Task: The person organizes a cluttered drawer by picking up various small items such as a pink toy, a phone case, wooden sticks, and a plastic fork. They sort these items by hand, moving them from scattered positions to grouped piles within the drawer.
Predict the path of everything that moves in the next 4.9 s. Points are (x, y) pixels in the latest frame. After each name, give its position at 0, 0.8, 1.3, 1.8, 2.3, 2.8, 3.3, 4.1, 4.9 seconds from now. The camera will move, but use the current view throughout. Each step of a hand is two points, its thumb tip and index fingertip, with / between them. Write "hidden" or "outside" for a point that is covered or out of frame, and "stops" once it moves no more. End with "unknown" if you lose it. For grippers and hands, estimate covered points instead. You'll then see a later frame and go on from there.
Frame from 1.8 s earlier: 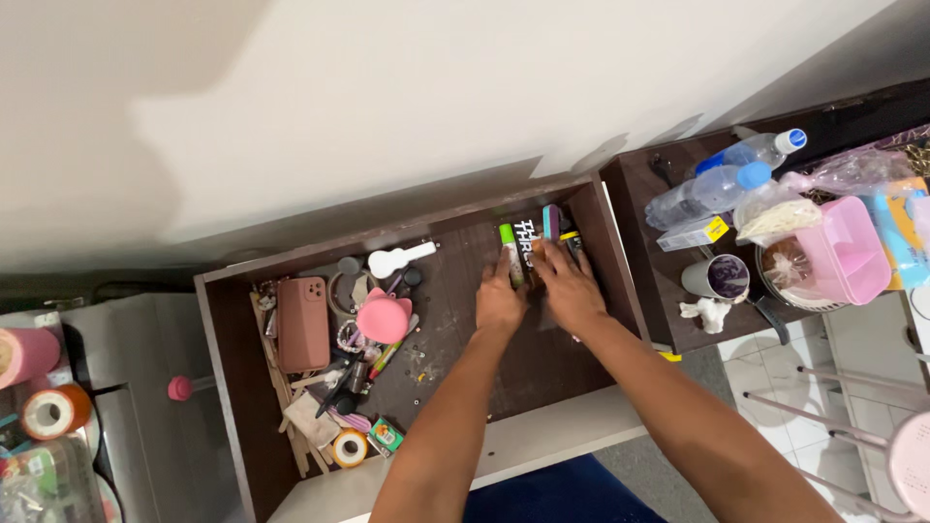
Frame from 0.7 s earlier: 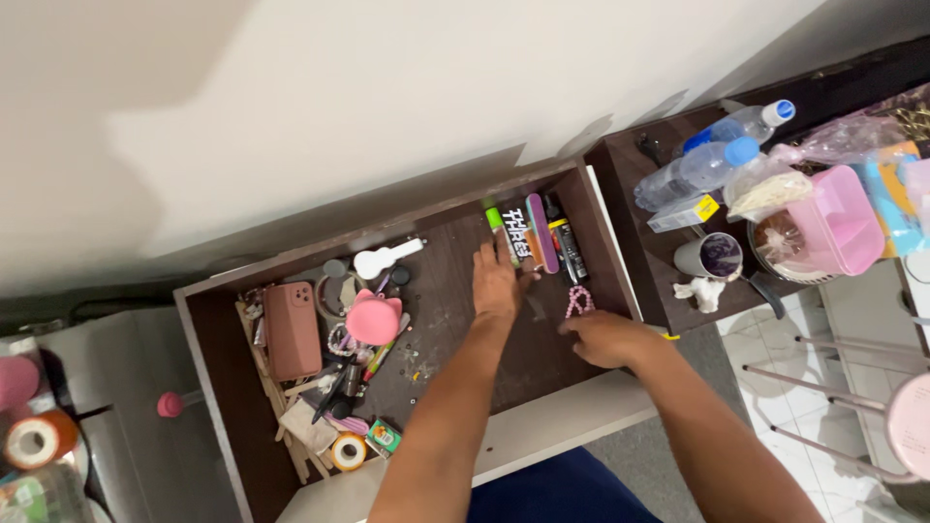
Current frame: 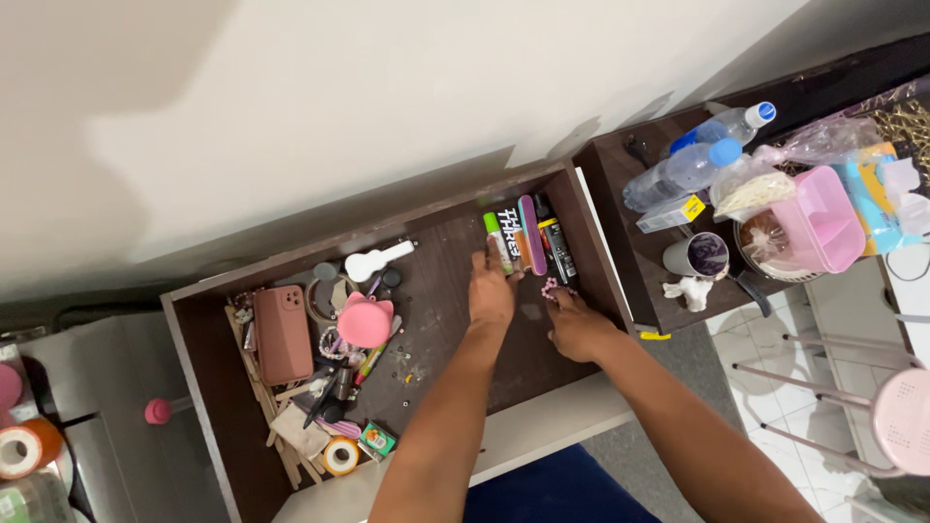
pink bead bracelet: (555, 292) (550, 319) stops
white and pink Hello Kitty toy with handle: (375, 261) (375, 261) (385, 254) (449, 282) (476, 271) (522, 232) stops
round pink fox-face pouch: (365, 321) (365, 321) (350, 326) (361, 321) (361, 321) (361, 321) (361, 321) (355, 322) (335, 346)
left hand: (519, 276)/(488, 235) (372, 331)/(357, 309) (353, 357)/(334, 337) (413, 289)/(406, 271) (462, 311)/(457, 296) (478, 306)/(470, 288) (496, 289)/(485, 257) (333, 333)/(306, 319) (352, 379)/(292, 334)
right hand: (550, 333)/(550, 299) (429, 306)/(421, 288) (392, 274)/(387, 256) (469, 285)/(454, 292) (464, 295)/(468, 282) (518, 241)/(521, 225) (504, 262)/(506, 235) (380, 326)/(375, 302) (359, 364)/(341, 350)

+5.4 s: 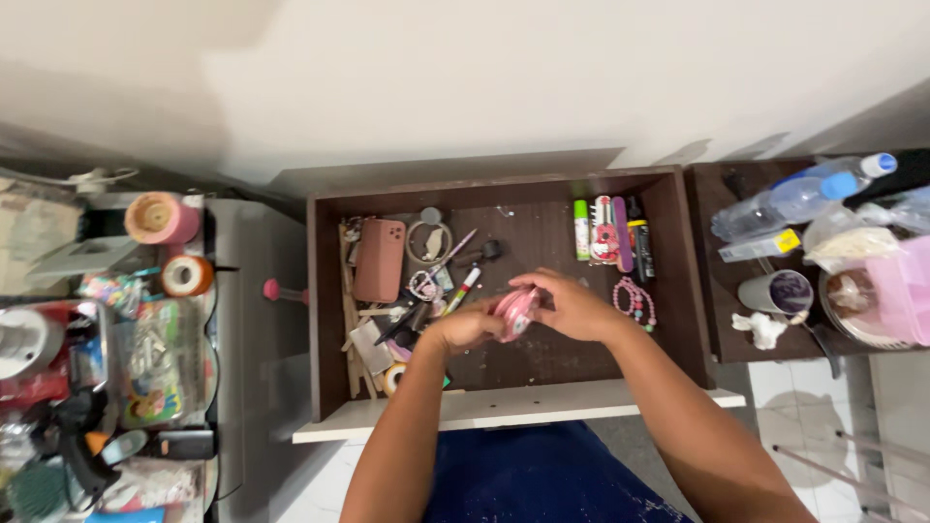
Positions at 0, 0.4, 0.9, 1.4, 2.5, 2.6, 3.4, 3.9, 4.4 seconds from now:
round pink fox-face pouch: (516, 312) (609, 286) (598, 290) (603, 284) (594, 285) stops
brown makeup tube with black end: (482, 251) (482, 251) (482, 251) (482, 251) (493, 272) (495, 276) (512, 263) (488, 285) (543, 255)
red and green marker with white cap: (461, 292) (461, 292) (461, 292) (461, 292) (448, 293) (449, 292) (433, 282) (411, 288) (369, 288)
left hand: (507, 332)/(529, 306) (556, 303)/(551, 282) (579, 321)/(571, 294) (574, 314)/(563, 281) (444, 308)/(434, 303) (450, 309)/(436, 305) (441, 295)/(447, 287) (426, 296)/(427, 285) (379, 291)/(374, 290)
right hand: (530, 317)/(513, 285) (625, 294)/(622, 271) (616, 286)/(617, 263) (617, 278)/(621, 261) (494, 273)/(484, 258) (500, 272)/(487, 264) (507, 263)/(496, 261) (480, 287)/(472, 276) (524, 253)/(524, 246)

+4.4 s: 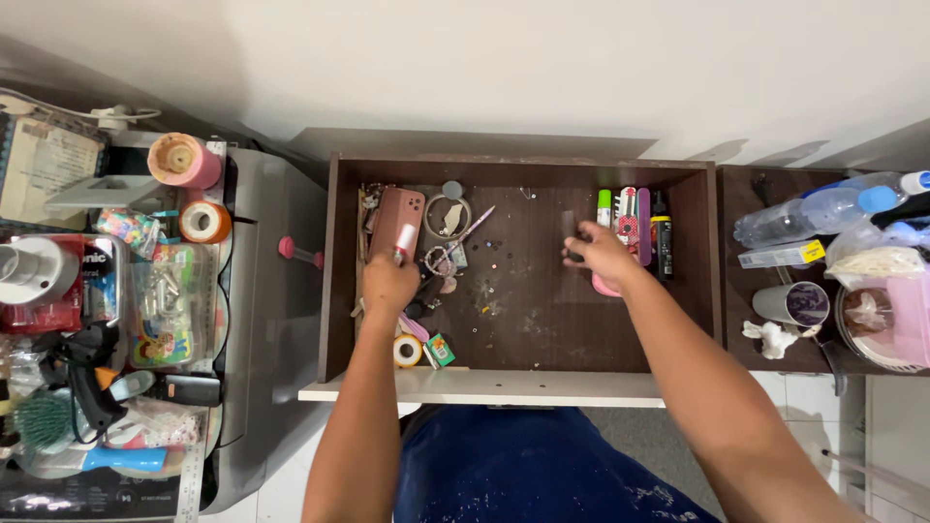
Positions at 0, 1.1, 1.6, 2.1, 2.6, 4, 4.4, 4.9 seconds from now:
brown makeup tube with black end: (573, 241) (533, 267) (655, 269) (663, 215) (659, 205) (660, 216) stops
brown makeup tube with black end: (416, 305) (508, 271) (592, 285) (636, 227) (634, 219) (644, 220) stops
red and green marker with white cap: (400, 254) (495, 264) (585, 265) (638, 211) (634, 206) (400, 260) (402, 259) (375, 241)
thin pink pencil: (466, 232) (466, 232) (466, 232) (466, 232) (466, 232) (457, 247) (470, 247) (433, 314)
left hand: (407, 258)/(402, 257) (522, 278)/(515, 272) (610, 278)/(596, 279) (662, 219)/(641, 221) (649, 213)/(645, 202) (407, 256)/(398, 261) (405, 263)/(404, 258) (386, 250)/(388, 241)
right hand: (559, 236)/(558, 228) (516, 291)/(523, 264) (655, 283)/(662, 260) (672, 224)/(689, 209) (662, 230)/(671, 210) (474, 245)/(461, 229) (494, 247)/(489, 245) (438, 308)/(430, 298)

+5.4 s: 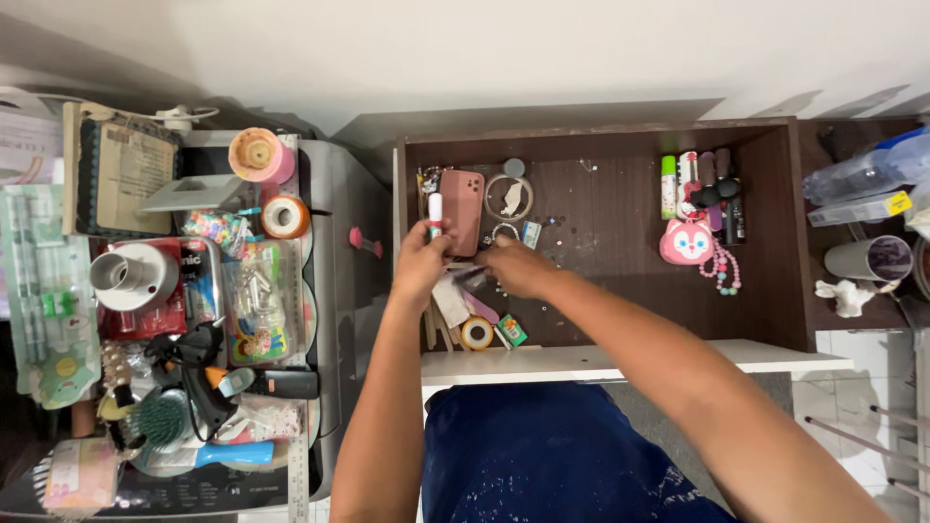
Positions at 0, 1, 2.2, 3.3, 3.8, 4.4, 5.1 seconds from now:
red and green marker with white cap: (436, 228) (626, 241) (681, 288) (732, 323) stops
thin pink pencil: (547, 282) (639, 262) (705, 330) stops
black pen: (472, 272) (625, 293) (696, 338) stops
left hand: (448, 236)/(448, 225) (650, 256)/(641, 255) (681, 287)/(687, 288) (722, 319)/(730, 314) (732, 318)/(738, 314) (567, 247)/(573, 239) (543, 258)/(538, 237)
right hand: (494, 274)/(484, 270) (642, 283)/(641, 274) (765, 329)/(732, 328) (823, 301)/(808, 292) (806, 299)/(792, 285) (634, 268)/(629, 255) (583, 268)/(577, 260)

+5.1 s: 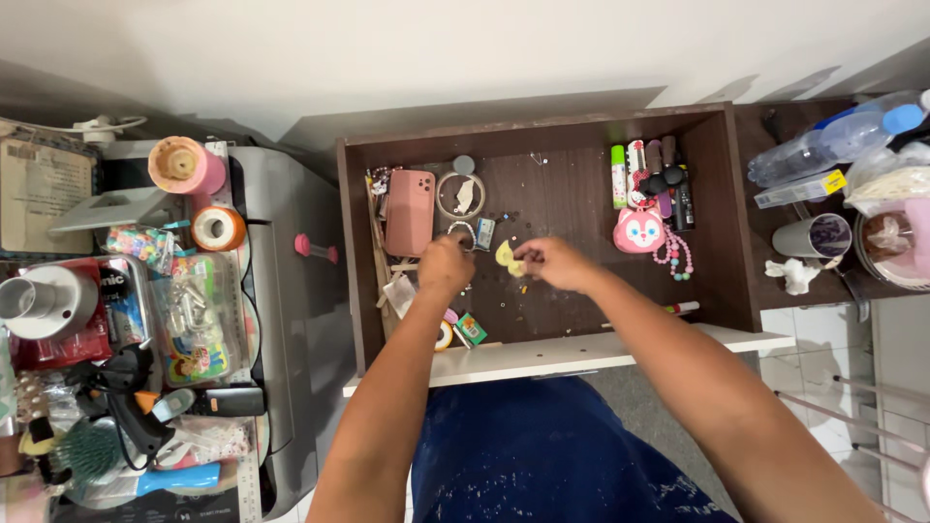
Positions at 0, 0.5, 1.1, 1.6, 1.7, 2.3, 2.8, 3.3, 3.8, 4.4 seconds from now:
small yellow bow: (510, 259) (448, 235) (425, 254) (436, 248) (437, 248) (445, 248) (468, 253) (507, 242) (594, 245) (630, 238)
small blue and white box: (484, 232) (484, 232) (484, 232) (480, 231) (480, 234) (482, 233) (490, 245) (521, 237) (645, 235) (660, 212)
left hand: (475, 257)/(470, 236) (449, 236)/(449, 221) (433, 256)/(438, 252) (442, 255)/(445, 252) (442, 251)/(446, 251) (443, 245)/(452, 237) (465, 251)/(475, 238) (517, 245)/(513, 232) (600, 248)/(604, 236) (633, 239)/(626, 228)
right hand: (514, 265)/(509, 257) (553, 209)/(546, 197) (474, 278)/(480, 204) (477, 250)/(471, 206) (479, 253)/(467, 210) (490, 241)/(477, 219) (487, 272)/(488, 206) (537, 255)/(534, 243) (661, 242)/(661, 235) (691, 213)/(693, 215)

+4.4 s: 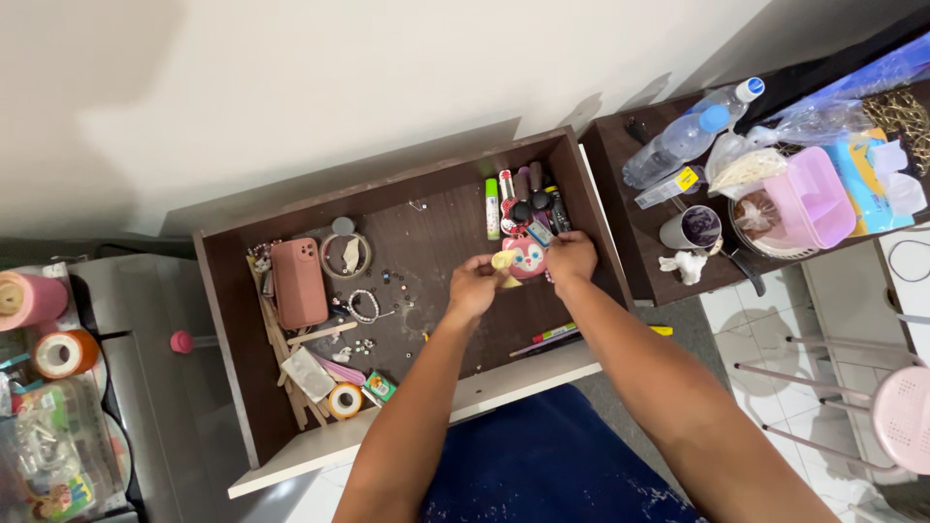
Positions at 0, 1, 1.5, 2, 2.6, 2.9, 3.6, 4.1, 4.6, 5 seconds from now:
thin beige tape ring: (344, 254) (344, 254) (344, 254) (344, 254) (344, 254) (339, 263) (352, 263) (427, 287) (552, 296) (541, 299)
pink phone case: (299, 283) (299, 283) (299, 283) (299, 283) (292, 285) (298, 290) (282, 283) (340, 274) (437, 270) (459, 270)
left hand: (506, 269)/(501, 259) (491, 244)/(487, 228) (503, 250)/(490, 222) (496, 262)/(483, 232) (316, 328)/(286, 318) (311, 331)/(269, 317) (281, 331)/(238, 315) (333, 321)/(287, 291) (449, 316)/(403, 291) (483, 311)/(431, 287)
right hand: (552, 234)/(555, 234) (557, 240)/(559, 233) (553, 245)/(550, 231) (529, 267)/(527, 253) (365, 306)/(359, 292) (337, 305)/(330, 287) (337, 256)/(330, 250) (426, 280)/(425, 269) (563, 284)/(563, 278) (555, 296)/(539, 279)

